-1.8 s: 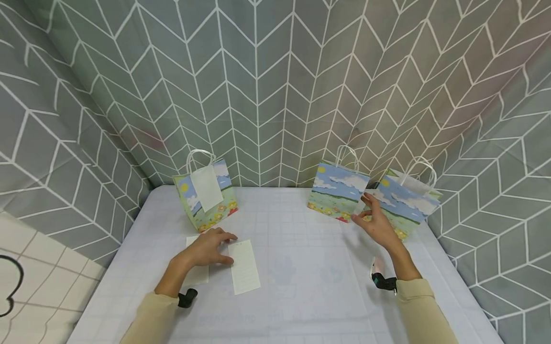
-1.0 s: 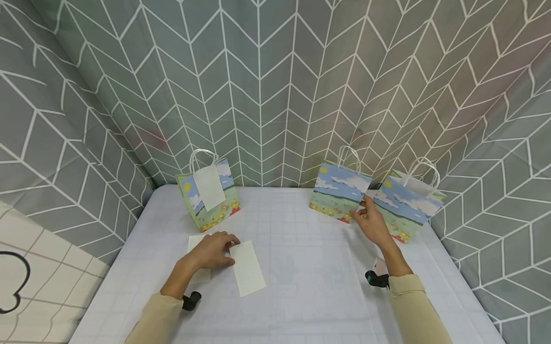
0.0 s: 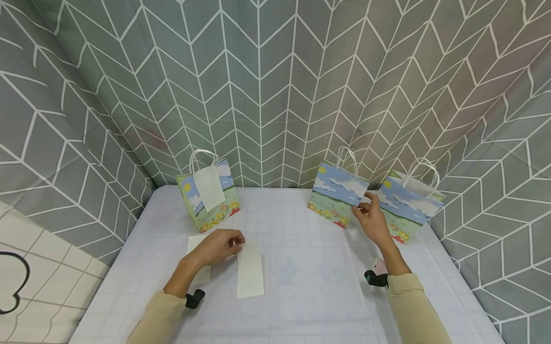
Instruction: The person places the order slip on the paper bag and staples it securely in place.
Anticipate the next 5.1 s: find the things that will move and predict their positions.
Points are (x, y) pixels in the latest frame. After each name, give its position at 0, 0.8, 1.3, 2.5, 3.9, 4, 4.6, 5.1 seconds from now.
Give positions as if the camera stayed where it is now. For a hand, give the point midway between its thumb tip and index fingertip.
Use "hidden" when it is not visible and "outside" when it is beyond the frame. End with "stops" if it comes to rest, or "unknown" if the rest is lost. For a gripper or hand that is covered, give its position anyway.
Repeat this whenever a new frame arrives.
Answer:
landscape-print paper bag: (337, 195) (321, 201) (304, 208) (289, 216) (283, 228) (283, 229) stops
white paper order slip: (250, 270) (260, 260) (265, 258) (277, 238) (281, 229) stops
left hand: (240, 250) (253, 242) (261, 239) (268, 231) (273, 217) stops
right hand: (359, 199) (344, 203) (326, 208) (311, 216) (305, 225) (304, 226) stops

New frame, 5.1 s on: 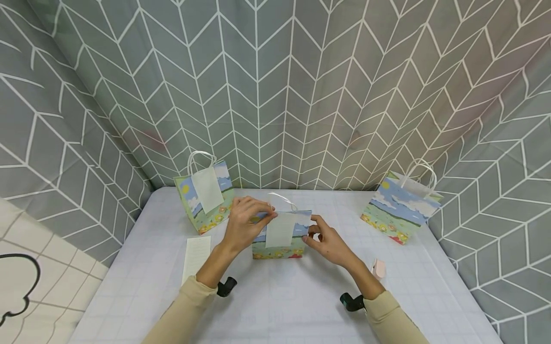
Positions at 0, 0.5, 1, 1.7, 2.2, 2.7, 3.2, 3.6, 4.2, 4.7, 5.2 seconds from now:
right hand: (302, 231) (302, 228) (296, 219) (295, 218) (296, 218) (296, 218) (313, 224) (329, 234) (364, 249) (378, 262) (378, 268)

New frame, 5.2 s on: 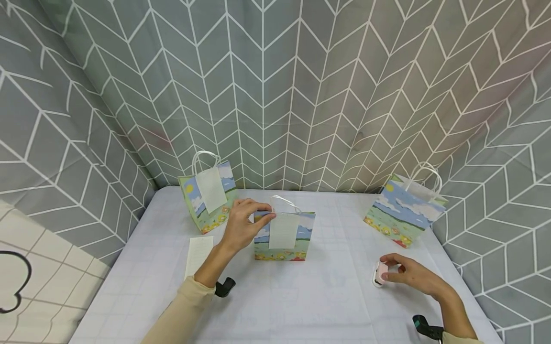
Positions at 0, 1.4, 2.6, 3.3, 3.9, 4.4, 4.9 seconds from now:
small pink stapler: (381, 273) (371, 267) (318, 203) (295, 195) (286, 201) (283, 205) (285, 207)
right hand: (381, 271) (371, 265) (315, 204) (294, 196) (282, 204) (279, 209) (281, 210)

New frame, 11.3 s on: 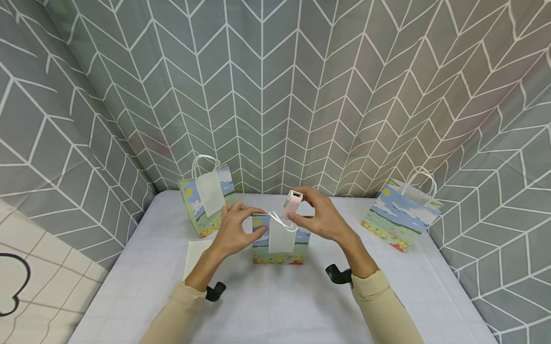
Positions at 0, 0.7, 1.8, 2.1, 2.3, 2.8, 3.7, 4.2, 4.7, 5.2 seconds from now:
landscape-print paper bag: (281, 239) (277, 235) (263, 217) (260, 214) stops
white paper order slip: (282, 235) (278, 230) (264, 210) (262, 207) stops
small pink stapler: (293, 203) (317, 197) (341, 235) (347, 249) (354, 257) (370, 274) stops
left hand: (264, 223) (252, 225) (239, 211) (237, 209) (235, 208) (234, 207) (233, 207) (222, 216) (209, 235) (198, 250)
right hand: (289, 204) (314, 199) (337, 236) (345, 249) (351, 258) (367, 275) (374, 271) (399, 256) (424, 250) (429, 239)

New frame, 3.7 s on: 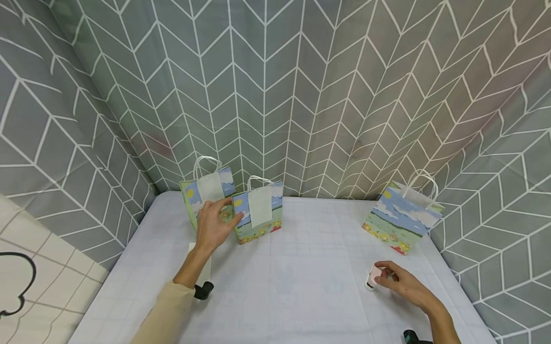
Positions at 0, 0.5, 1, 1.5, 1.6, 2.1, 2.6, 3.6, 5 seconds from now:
landscape-print paper bag: (403, 217) (403, 217) (403, 217) (403, 217) (403, 217) (403, 217) (402, 219) (394, 220) (353, 225)
white paper order slip: (198, 266) (198, 266) (198, 266) (198, 266) (198, 266) (198, 267) (199, 266) (203, 269) (230, 268)
left hand: (235, 208) (223, 217) (211, 236) (199, 251) (197, 253) (193, 255) (190, 253) (197, 249) (230, 247)
right hand: (375, 274) (401, 259) (426, 253) (430, 241) (429, 241) (422, 238) (424, 237) (416, 235) (376, 232)

